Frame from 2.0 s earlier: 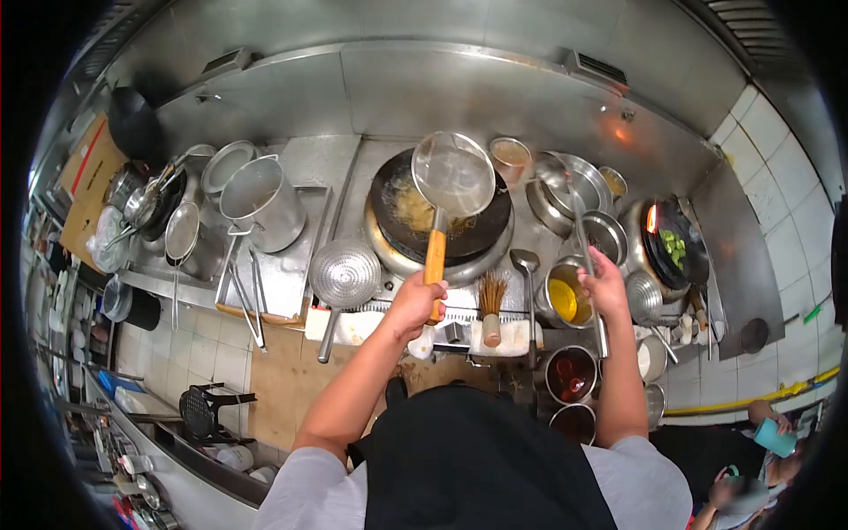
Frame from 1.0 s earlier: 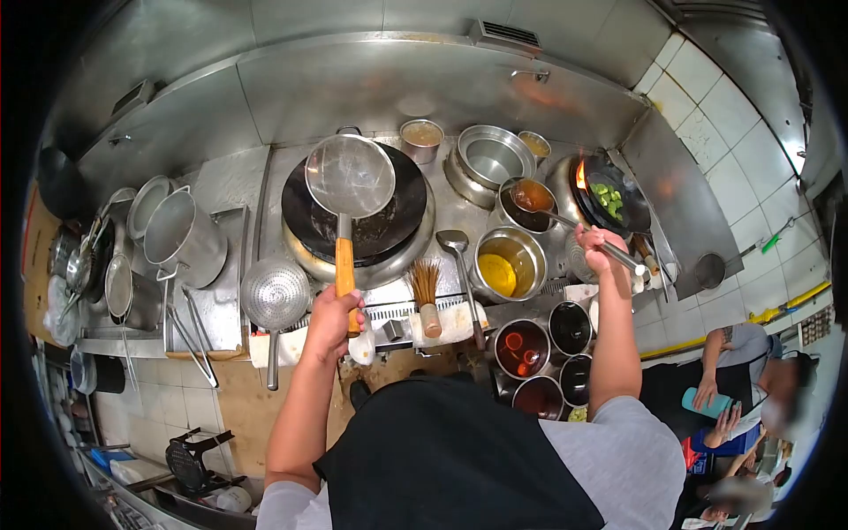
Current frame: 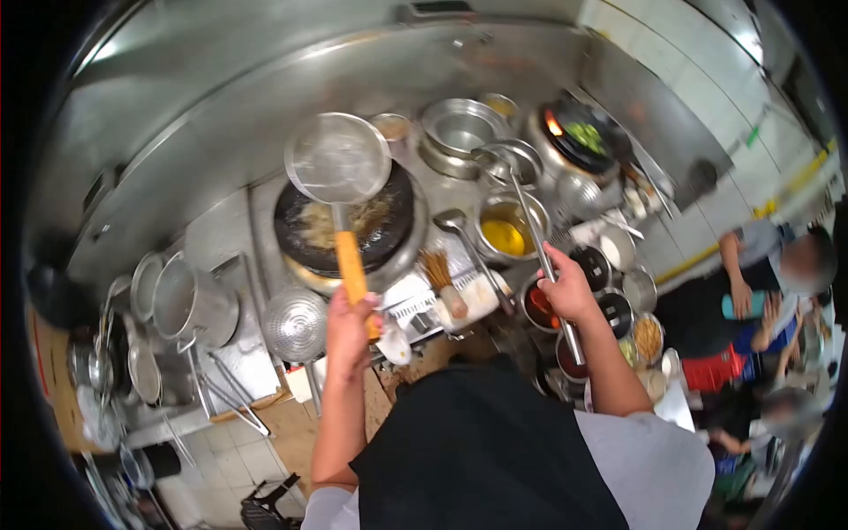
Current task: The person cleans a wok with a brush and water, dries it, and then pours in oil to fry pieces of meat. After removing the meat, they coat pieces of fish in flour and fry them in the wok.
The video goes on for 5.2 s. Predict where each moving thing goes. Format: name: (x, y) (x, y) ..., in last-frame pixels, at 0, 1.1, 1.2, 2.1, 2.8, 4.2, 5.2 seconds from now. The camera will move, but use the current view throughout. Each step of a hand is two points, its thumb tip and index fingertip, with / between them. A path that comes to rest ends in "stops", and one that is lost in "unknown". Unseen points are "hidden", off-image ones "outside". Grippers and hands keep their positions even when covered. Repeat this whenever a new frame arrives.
mesh strainer with wooden handle: (339, 178) (334, 228) (336, 227) (336, 169) (343, 203) (309, 174) (343, 210)
long steel ladle: (526, 219) (536, 210) (515, 200) (534, 187) (547, 158) (528, 177) (455, 161)
left hand: (373, 299)/(366, 286) (372, 321)/(368, 311) (376, 317)/(372, 310) (376, 291)/(366, 275) (381, 295)/(376, 288) (376, 287)/(363, 275) (394, 284)/(388, 280)
right hand: (541, 285)/(545, 249) (581, 219)/(566, 224) (555, 209)/(537, 213) (544, 198)/(540, 192) (577, 153)/(569, 158) (545, 162)/(546, 165) (488, 160)/(476, 169)

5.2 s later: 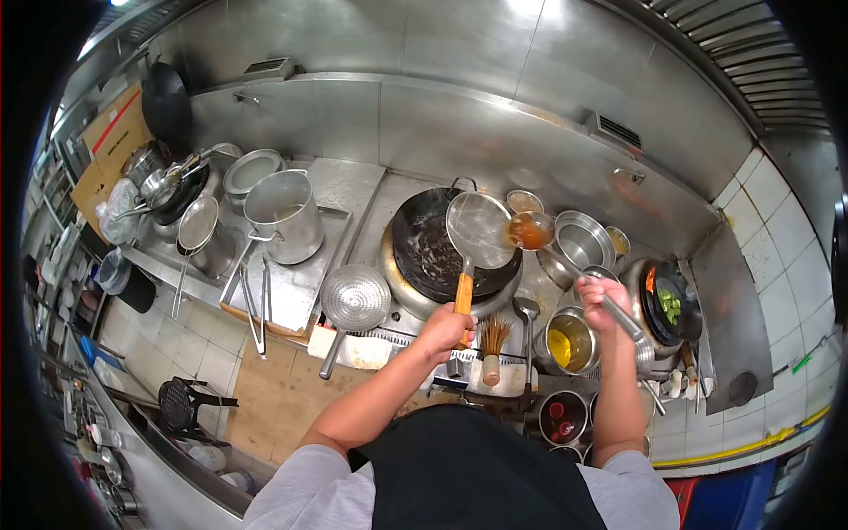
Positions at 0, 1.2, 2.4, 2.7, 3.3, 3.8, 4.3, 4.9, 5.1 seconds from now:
mesh strainer with wooden handle: (477, 242) (346, 178) (428, 215) (427, 234) (458, 243) (488, 255) (492, 243) (479, 229) (477, 235)
long steel ladle: (567, 264) (521, 345) stops
small steel bowl: hidden hidden outside outside (412, 197) (340, 268) (224, 368) (217, 354) (218, 353)
pieces of meat: hidden hidden outside outside (432, 215) (490, 246) (470, 243) (458, 242) (445, 244)
left hand: (476, 320)/(473, 314) (366, 272)/(350, 254) outside outside (405, 224)/(396, 223) (332, 297)/(325, 308) (227, 395)/(230, 401) (218, 383)/(220, 390) (219, 383)/(221, 392)
right hand: (595, 276)/(583, 278) (433, 334)/(442, 313) (441, 295)/(435, 290) (459, 329)/(454, 313) (490, 344)/(480, 329) (495, 317)/(492, 318) (499, 307)/(497, 306) (522, 311)/(521, 295) (520, 315)/(520, 298)

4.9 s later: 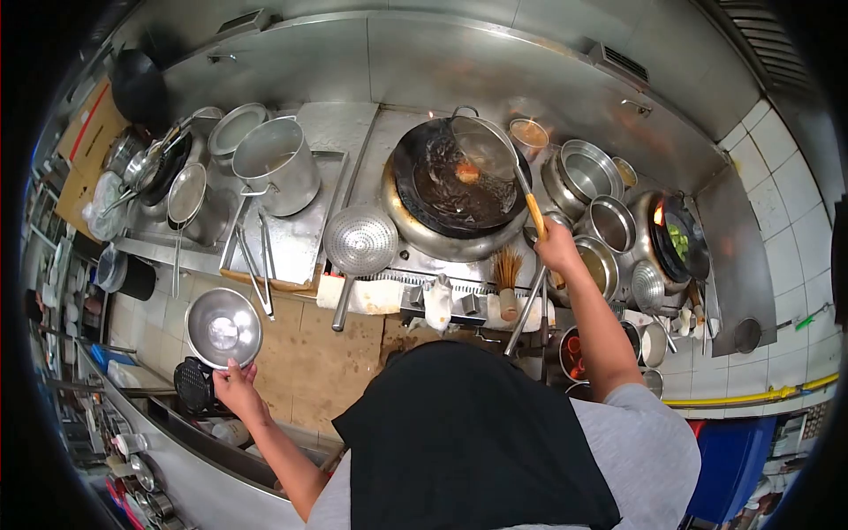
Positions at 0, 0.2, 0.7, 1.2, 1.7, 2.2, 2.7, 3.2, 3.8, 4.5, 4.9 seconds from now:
mesh strainer with wooden handle: (492, 156) (489, 163) (491, 160) (500, 161) (480, 160) (507, 139) (503, 160) (479, 157) (402, 214) hidden hidden
small steel bowl: (223, 327) (225, 325) (230, 347) (229, 353) (231, 359) (248, 382) (255, 412) (217, 412) (237, 508) (95, 430) (95, 430)
left hand: (229, 359)/(232, 366) (229, 358)/(234, 368) (234, 379)/(238, 387) (232, 386)/(235, 396) (240, 394)/(243, 406) (268, 418)/(270, 430) (267, 442)/(269, 450) (220, 441)/(224, 449) (247, 520)/(250, 520) (143, 471)/(140, 469) unknown
right hand: (542, 242)/(540, 225) (539, 247)/(538, 229) (537, 246)/(535, 226) (552, 237)/(550, 216) (550, 246)/(542, 222) (534, 229)/(538, 207) (546, 254)/(548, 229) (504, 245)/(514, 215) (404, 227)/(402, 204) (162, 325)/(152, 323) (122, 328)/(118, 326)

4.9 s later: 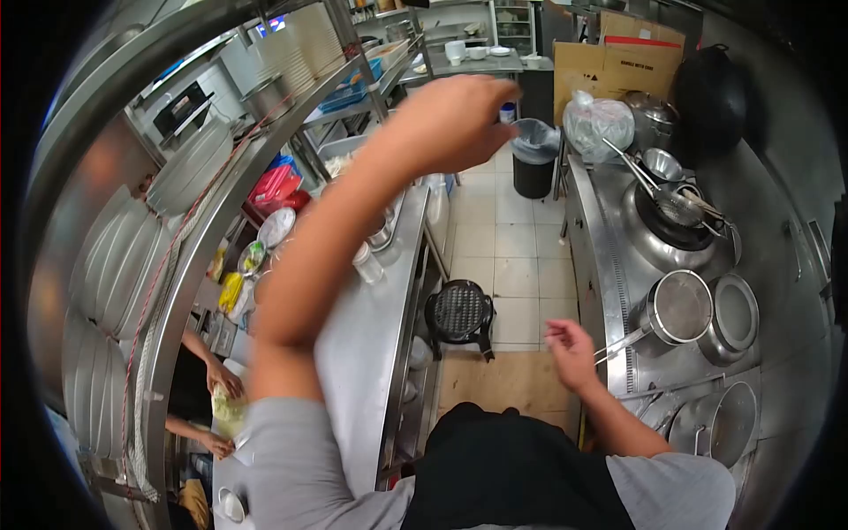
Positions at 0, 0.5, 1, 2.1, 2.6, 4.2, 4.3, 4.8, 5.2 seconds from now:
left hand: (507, 132)/(510, 96) (451, 357)/(447, 356) (469, 212)/(463, 210) (464, 170)/(462, 170) (444, 148)/(444, 149) unknown
right hand: (549, 340)/(548, 325) (574, 346)/(576, 335) (565, 265)/(562, 264) (497, 149)/(498, 151) (486, 139)/(483, 144) unknown

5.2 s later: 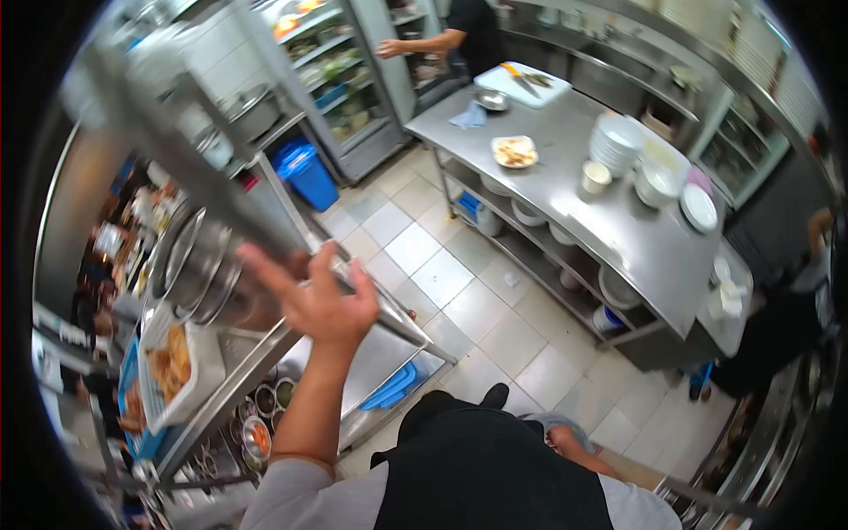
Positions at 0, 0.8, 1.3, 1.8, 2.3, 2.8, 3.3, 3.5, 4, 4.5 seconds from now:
left hand: (349, 263)/(331, 243) (349, 495)/(338, 478) outside outside outside outside outside outside outside outside
right hand: (546, 434)/(545, 438) (480, 397)/(487, 393) (406, 454)/(410, 448) (363, 470)/(366, 470) (325, 469)/(327, 469) (318, 495)/(322, 490) (302, 517)/(305, 516) outside/(328, 528) (330, 528)/(336, 516) outside/(326, 521)

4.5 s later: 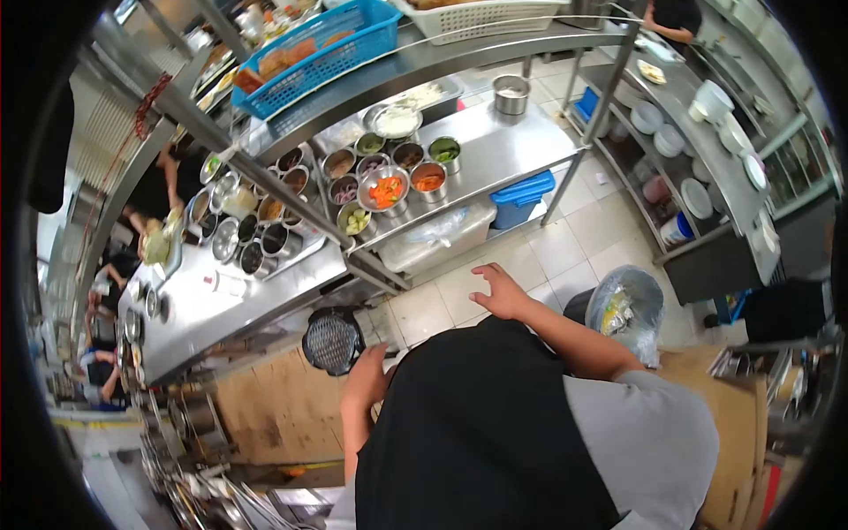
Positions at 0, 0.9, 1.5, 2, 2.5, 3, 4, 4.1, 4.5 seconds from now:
left hand: (395, 368)/(385, 346) (416, 362)/(414, 340) (377, 375)/(367, 361) (478, 303)/(468, 269) (576, 256)/(571, 241) (621, 114)/(610, 97) (623, 83)/(618, 77) stops
right hand: (473, 299)/(477, 274) (483, 310)/(476, 299) (436, 334)/(423, 320) (502, 304)/(492, 282) (586, 261)/(585, 267) (643, 232)/(639, 231) (609, 295)/(606, 299) (615, 285)/(612, 292) (621, 218)/(614, 217)

